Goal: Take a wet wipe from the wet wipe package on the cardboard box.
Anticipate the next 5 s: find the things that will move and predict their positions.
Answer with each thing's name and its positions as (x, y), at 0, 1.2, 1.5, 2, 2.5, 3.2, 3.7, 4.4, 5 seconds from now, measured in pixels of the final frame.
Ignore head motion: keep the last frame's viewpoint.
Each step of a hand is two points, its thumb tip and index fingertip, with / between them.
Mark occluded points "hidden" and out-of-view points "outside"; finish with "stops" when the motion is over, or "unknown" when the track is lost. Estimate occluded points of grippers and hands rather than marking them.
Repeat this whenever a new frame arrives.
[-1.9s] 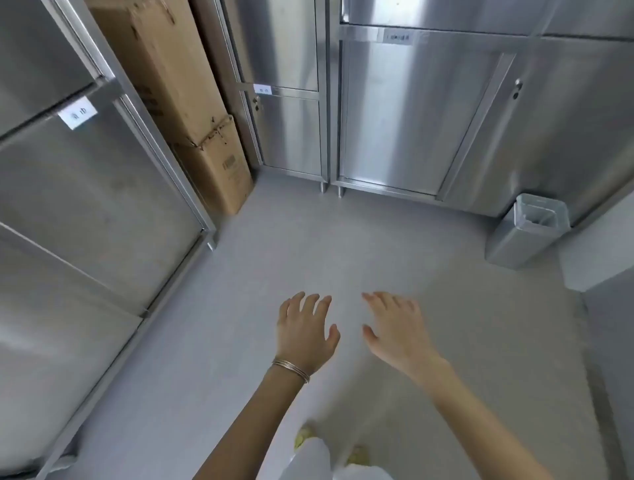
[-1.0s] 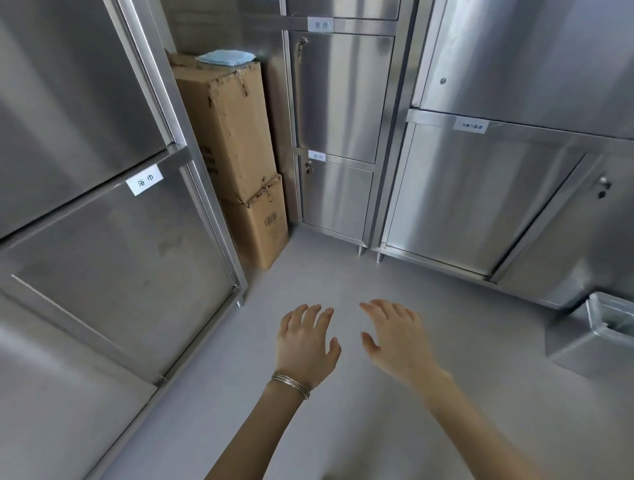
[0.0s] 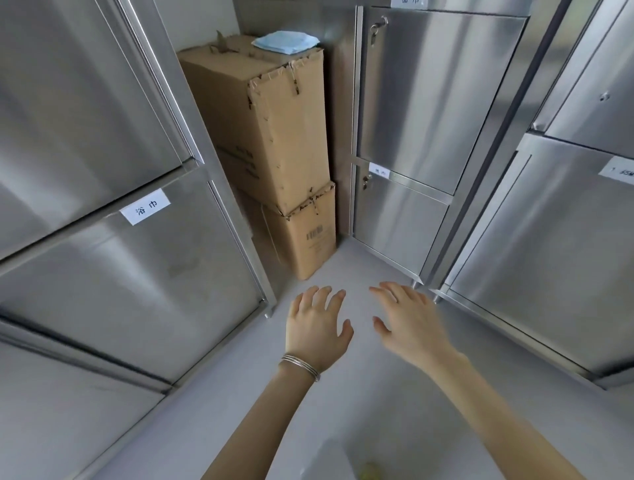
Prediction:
light blue wet wipe package: (285, 42) (285, 42) (285, 42) (285, 42) (285, 42) (284, 41) (283, 40) (274, 52) (270, 58)
left hand: (347, 323)/(339, 306) (303, 167)/(301, 160) (300, 119)/(295, 116) (293, 75)/(286, 71) (275, 61)/(269, 63) (272, 62)/(266, 62) (270, 66)/(266, 53) (259, 71)/(263, 60) (266, 57)/(267, 66)
right hand: (377, 326)/(376, 295) (323, 166)/(319, 151) (320, 125)/(315, 109) (307, 80)/(302, 67) (290, 59)/(290, 47) (289, 56)/(288, 56) (292, 39)/(290, 49) (292, 43)/(292, 47) (293, 55)/(286, 54)

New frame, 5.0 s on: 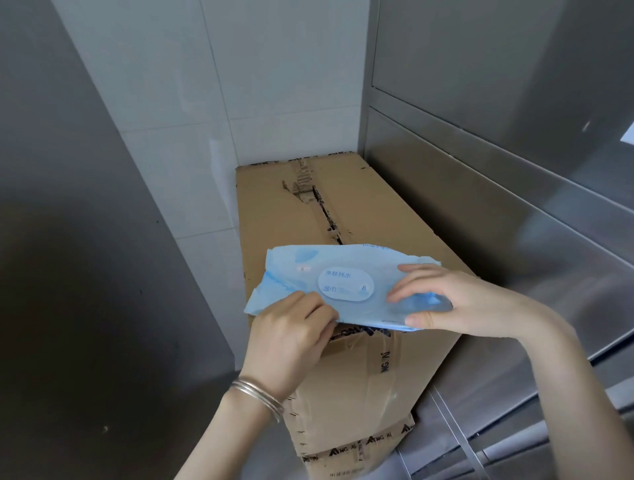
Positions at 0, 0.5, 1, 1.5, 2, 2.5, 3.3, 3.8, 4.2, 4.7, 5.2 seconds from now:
white wet wipe: hidden hidden hidden hidden hidden hidden hidden hidden (345, 276) (402, 229) (412, 242)
left hand: (328, 307)/(324, 320) (325, 307)/(304, 268) (323, 305)/(298, 287) (326, 307)/(309, 266) (325, 302)/(311, 277) (335, 298)/(320, 245) (323, 277)/(326, 229) (346, 293)/(325, 266) (346, 296)/(327, 264) (349, 299)/(330, 255) (344, 299)/(360, 290)
right hand: (399, 320)/(384, 307) (341, 312)/(337, 285) (348, 283)/(341, 274) (372, 240)/(374, 229) (360, 289)/(372, 288) (349, 280)/(361, 285) (349, 267)/(344, 267) (338, 275)/(341, 278) (355, 258)/(352, 263) (443, 197)/(434, 198) (433, 225)/(428, 227)

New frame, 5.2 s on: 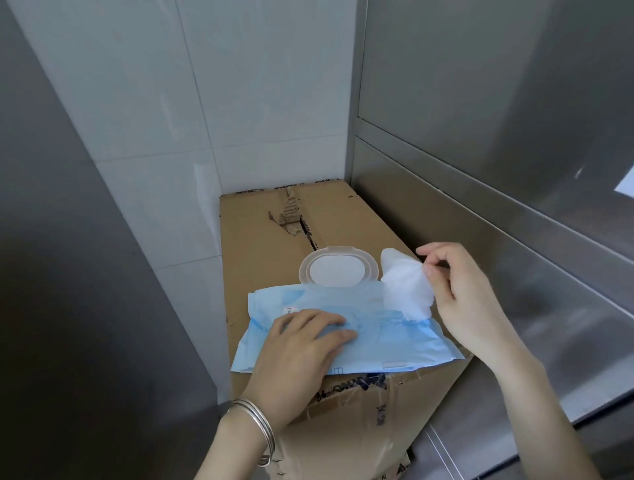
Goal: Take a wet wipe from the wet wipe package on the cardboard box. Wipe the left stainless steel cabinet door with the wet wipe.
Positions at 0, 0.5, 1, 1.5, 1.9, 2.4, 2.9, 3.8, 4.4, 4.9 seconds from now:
light blue wet wipe package: (344, 327) (351, 326) (346, 327) (338, 323) (342, 313) (342, 313) hidden hidden hidden hidden
white wet wipe: (406, 284) (415, 280) (394, 305) (369, 312) (346, 371) outside hidden hidden hidden hidden
left hand: (336, 346)/(353, 335) (348, 314)/(337, 236) (356, 353)/(351, 333) (327, 353)/(313, 326) (281, 447)/(274, 400) outside unknown
right hand: (427, 266)/(423, 269) (440, 260)/(436, 265) (409, 274)/(404, 279) (358, 323)/(342, 292) (336, 381)/(330, 351) unknown

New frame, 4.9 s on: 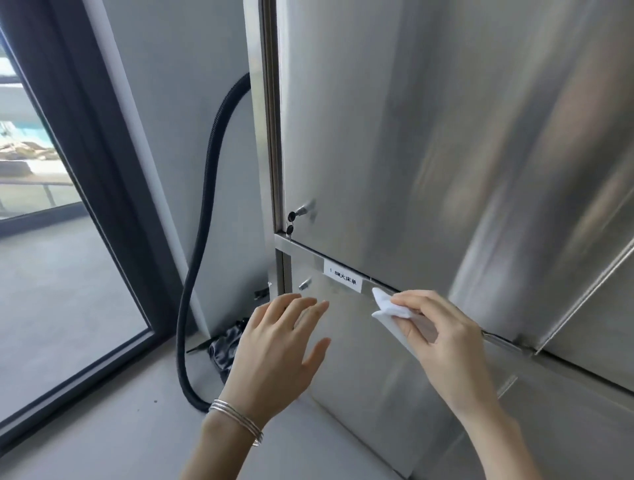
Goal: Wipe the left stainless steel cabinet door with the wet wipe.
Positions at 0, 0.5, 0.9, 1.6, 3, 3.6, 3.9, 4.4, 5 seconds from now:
white wet wipe: (401, 320) (333, 181) (288, 105) outside outside outside outside (281, 7) (284, 29)
left hand: (325, 336)/(322, 305) (281, 198)/(286, 181) (250, 121)/(258, 104) outside outside outside (268, 23)/outside (263, 27)/outside (260, 28)/outside
right hand: (392, 315)/(393, 305) (332, 179)/(328, 171) (291, 102)/(288, 88) outside outside outside outside (282, 35)/(278, 23) (289, 59)/(278, 37)

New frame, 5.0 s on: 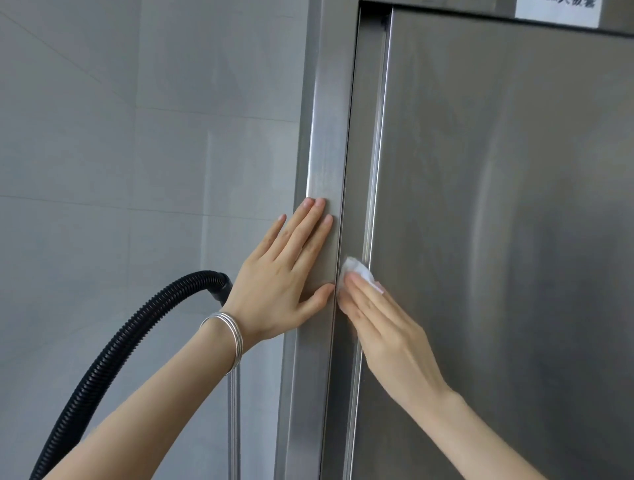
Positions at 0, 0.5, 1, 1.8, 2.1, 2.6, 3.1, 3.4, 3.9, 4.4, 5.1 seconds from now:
white wet wipe: (357, 275) (365, 227) (360, 234) (341, 466) (349, 426) outside outside outside outside outside outside
left hand: (330, 277)/(324, 212) (315, 273)/(324, 214) (310, 236)/(331, 198) (324, 325)/(340, 311) (316, 380)/(335, 364) (311, 405)/(328, 395) (306, 441)/(320, 428) (309, 449)/(316, 436) outside/(390, 477) outside outside
right hand: (367, 311)/(346, 284) (352, 267)/(353, 232) (345, 271)/(355, 236) outside/(331, 475) (329, 471)/(336, 425) outside outside outside outside outside outside

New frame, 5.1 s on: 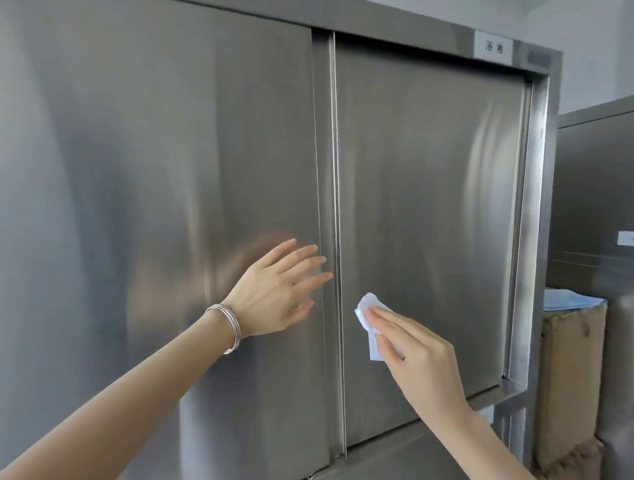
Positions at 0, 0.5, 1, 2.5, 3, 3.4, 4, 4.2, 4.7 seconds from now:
white wet wipe: (373, 321) (334, 165) (325, 55) (326, 189) (327, 244) (328, 241) (331, 304) (333, 354) (332, 389)
left hand: (309, 295)/(321, 271) (301, 162)/(300, 114) (295, 138)/(290, 81) (284, 229)/(286, 181) (283, 228)/(284, 180) (293, 266)/(305, 225) (291, 281)/(304, 238) stops
right hand: (391, 327)/(368, 312) (349, 172)/(330, 161) (302, 76)/(322, 52) (312, 211)/(321, 182) (315, 267)/(321, 238) (326, 261)/(323, 241) (331, 318)/(329, 294) (333, 372)/(327, 343) (328, 408)/(329, 378)

